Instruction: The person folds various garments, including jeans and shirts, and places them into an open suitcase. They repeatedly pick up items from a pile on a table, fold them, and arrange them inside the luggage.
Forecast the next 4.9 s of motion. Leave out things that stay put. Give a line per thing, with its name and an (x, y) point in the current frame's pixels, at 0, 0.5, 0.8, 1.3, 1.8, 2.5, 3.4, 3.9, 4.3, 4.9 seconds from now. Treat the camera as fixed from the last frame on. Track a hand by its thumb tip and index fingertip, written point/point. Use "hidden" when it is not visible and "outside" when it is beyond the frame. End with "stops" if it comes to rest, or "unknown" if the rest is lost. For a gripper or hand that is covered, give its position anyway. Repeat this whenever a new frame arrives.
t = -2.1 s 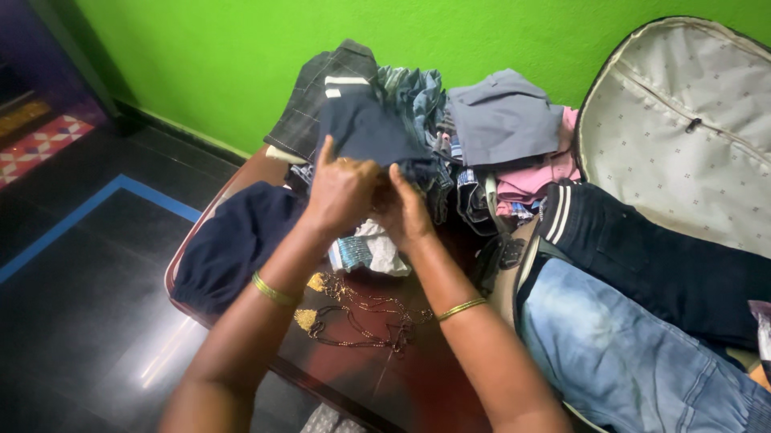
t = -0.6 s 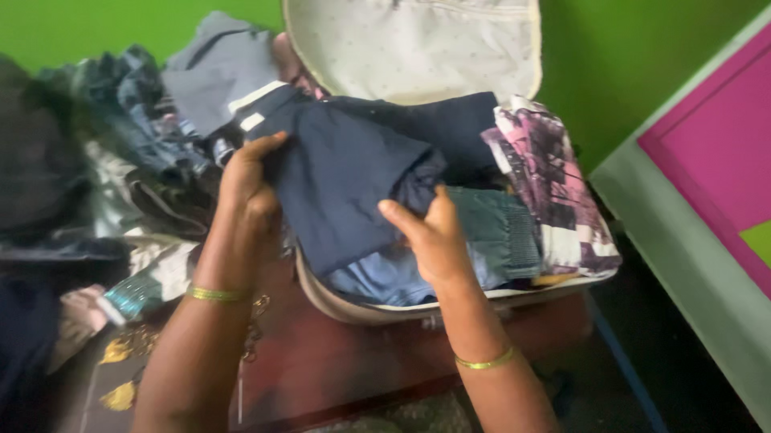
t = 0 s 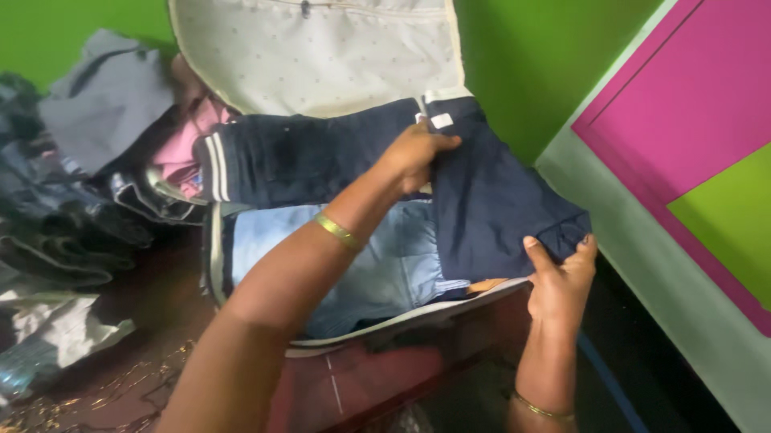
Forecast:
folded navy garment with white label: (496, 204) (504, 210) (498, 219) (493, 206) (486, 204) (487, 209) (485, 193) (492, 196) (508, 199) (508, 196)
left hand: (456, 138)/(460, 131) (477, 159)/(459, 130) (487, 142)/(493, 85) (497, 169)/(480, 122) (496, 170)/(480, 122) (497, 171)/(479, 120) (477, 114)/(451, 80) (404, 126)/(399, 107) (433, 194)/(427, 121) (409, 145)/(390, 109)
right hand: (528, 235)/(563, 214) (533, 242)/(560, 226) (531, 241)/(586, 222) (477, 239)/(532, 213) (479, 243)/(526, 216) (488, 246)/(523, 210) (462, 203)/(479, 159) (413, 169)/(409, 149) (446, 149)/(445, 120) (440, 150)/(446, 115)

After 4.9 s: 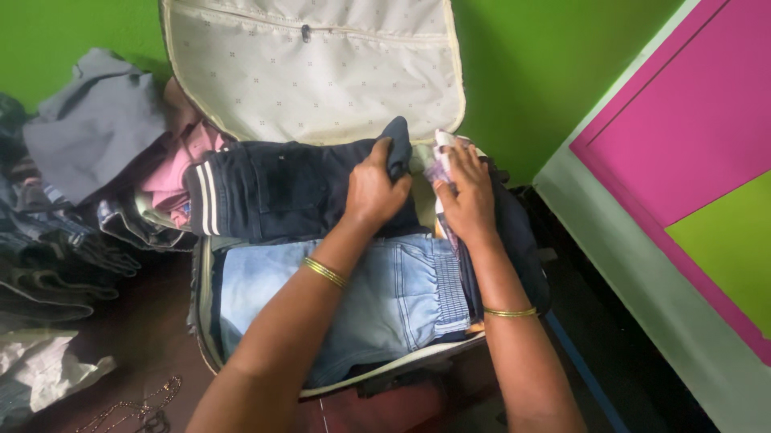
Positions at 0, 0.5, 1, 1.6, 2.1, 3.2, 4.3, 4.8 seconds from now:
folded navy garment with white label: (506, 235) (499, 233) (475, 232) (465, 238) (467, 239) (481, 233) (473, 225) (479, 221)
left hand: (404, 175)/(386, 137) (423, 205)/(417, 151) (447, 216)/(420, 156) (437, 209)/(419, 158) (458, 224)/(454, 164) (458, 227)/(449, 172) (458, 224)/(447, 171) (436, 230)/(435, 191)
right hand: (436, 181)/(444, 146) (428, 201)/(425, 176) (459, 157)/(453, 138) (434, 164)/(433, 151) (432, 159)/(439, 137) (495, 227)/(508, 200) (465, 298)/(492, 225) (481, 253)/(507, 207)

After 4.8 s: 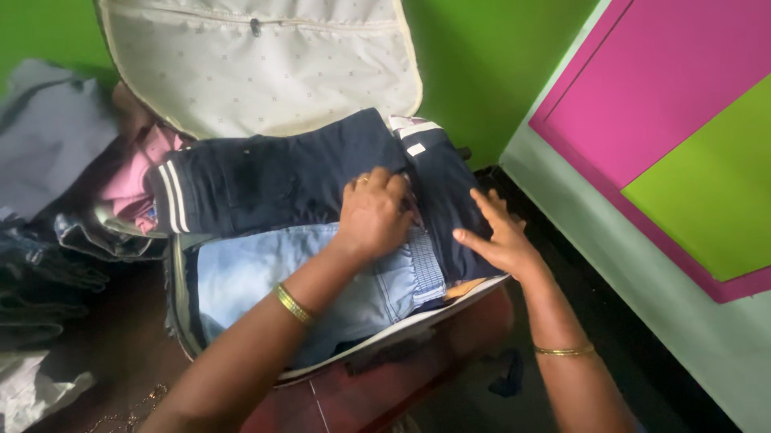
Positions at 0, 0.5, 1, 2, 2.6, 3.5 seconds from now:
left hand: (410, 217)/(405, 179) (417, 258)/(406, 211) (410, 255)/(413, 225) (388, 238)/(390, 220) (441, 265)/(445, 207) (443, 277)/(446, 230)
right hand: (456, 235)/(477, 189) (435, 215)/(458, 184) (424, 241)/(451, 192) (448, 288)/(451, 216) (454, 273)/(491, 224) (470, 266)/(501, 233)

